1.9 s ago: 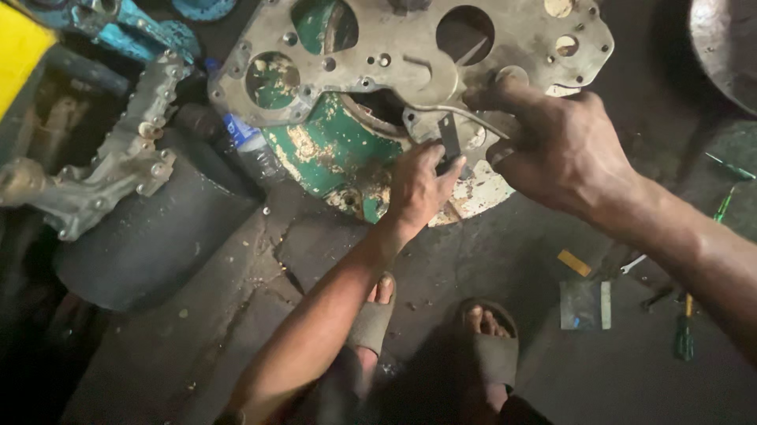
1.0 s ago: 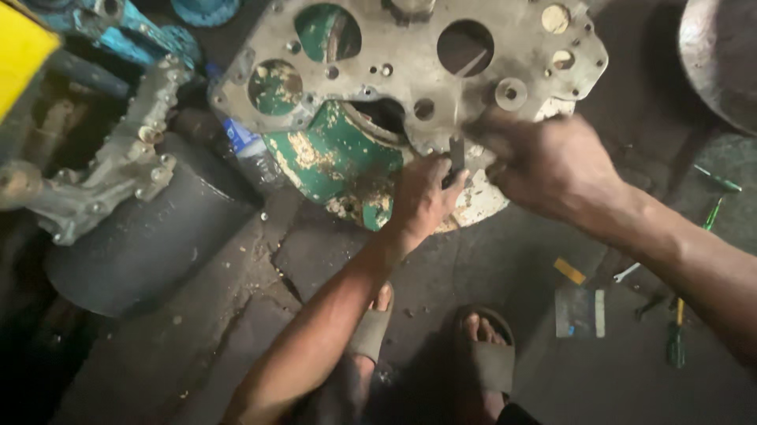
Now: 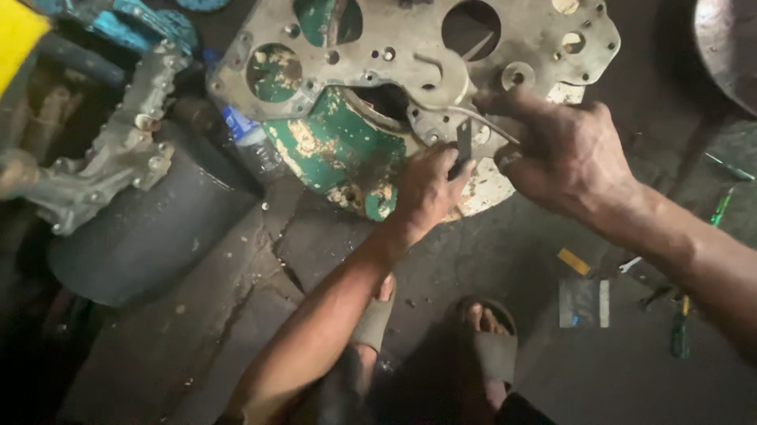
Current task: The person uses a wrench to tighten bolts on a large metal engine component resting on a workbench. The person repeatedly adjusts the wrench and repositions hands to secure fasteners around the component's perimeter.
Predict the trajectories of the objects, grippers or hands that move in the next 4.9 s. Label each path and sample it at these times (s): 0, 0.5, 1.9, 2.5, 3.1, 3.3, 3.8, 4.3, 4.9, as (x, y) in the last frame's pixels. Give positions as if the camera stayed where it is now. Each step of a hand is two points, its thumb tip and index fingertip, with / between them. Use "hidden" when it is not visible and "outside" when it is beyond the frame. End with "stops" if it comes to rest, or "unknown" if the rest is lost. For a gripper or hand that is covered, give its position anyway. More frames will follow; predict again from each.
large silver open-end wrench: (492, 125) (499, 127) (499, 119) (496, 136) (506, 125) (523, 92) (559, 71) (554, 111) (561, 121)
flat black metal blade: (464, 145) (464, 143) (464, 142) (463, 151) (464, 147) (464, 141) (455, 165) (475, 125) (455, 93)
left hand: (474, 162)/(459, 160) (472, 162)/(458, 152) (476, 163)/(458, 155) (474, 164)/(457, 157) (474, 165)/(456, 161) (477, 161)/(456, 148) (470, 181)/(462, 167) (469, 155)/(468, 136) (471, 126)/(467, 114)
right hand: (507, 153)/(487, 100) (520, 154)/(496, 104) (513, 147)/(492, 94) (526, 162)/(485, 123) (524, 159)/(496, 115) (530, 108)/(521, 66) (570, 111)/(547, 48) (578, 148)/(551, 95) (594, 159)/(572, 107)

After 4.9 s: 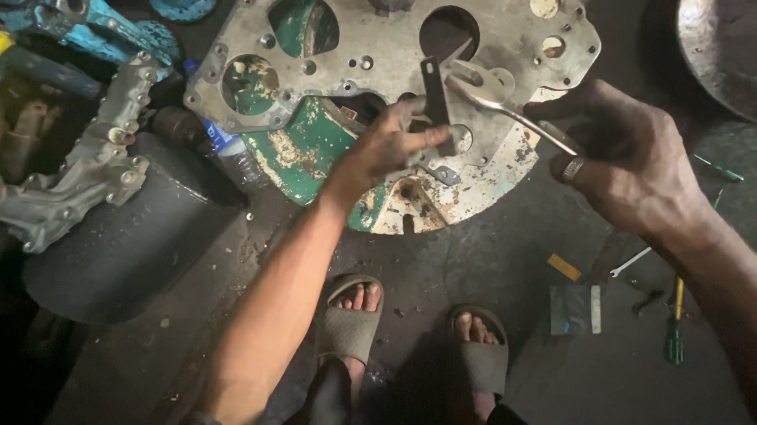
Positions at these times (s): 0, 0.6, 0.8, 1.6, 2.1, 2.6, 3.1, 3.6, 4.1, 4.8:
large silver open-end wrench: (539, 130) (538, 144) (539, 144) (550, 147) (526, 139) (519, 143) (517, 138) (522, 136) (528, 131) (524, 131)
flat black metal blade: (436, 102) (447, 112) (462, 132) (463, 125) (467, 139) (468, 143) (470, 145) (473, 141) stops
left hand: (452, 134)/(450, 121) (455, 135)/(444, 102) (458, 152)/(459, 119) (459, 157)/(451, 119) (455, 168)/(459, 139) (457, 169)/(459, 129) stops
right hand: (573, 168)/(550, 115) (568, 181)/(538, 127) (568, 178)/(546, 129) (565, 190)/(562, 136) (552, 175)/(540, 125) (538, 177)/(528, 120) (531, 176)/(525, 125) (531, 174)/(524, 126) (538, 171)/(528, 121) (535, 168)/(528, 117)

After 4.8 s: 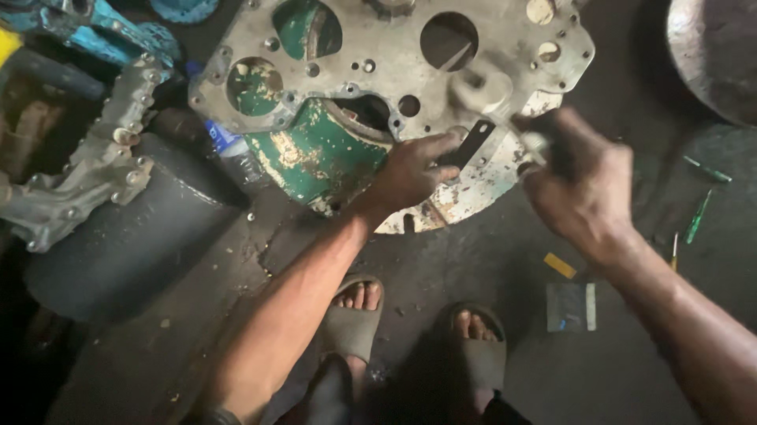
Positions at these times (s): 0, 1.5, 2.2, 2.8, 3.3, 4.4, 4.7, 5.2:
large silver open-end wrench: (522, 135) (515, 151) (513, 151) (533, 138) (533, 136) (506, 151) (513, 149) (534, 135)
right hand: (532, 170)/(525, 121) (533, 182)/(520, 133) (527, 181)/(520, 133) (535, 170)/(526, 123) (531, 171)/(526, 127) (539, 179)/(529, 138) (535, 177)/(528, 138) (541, 162)/(537, 119)

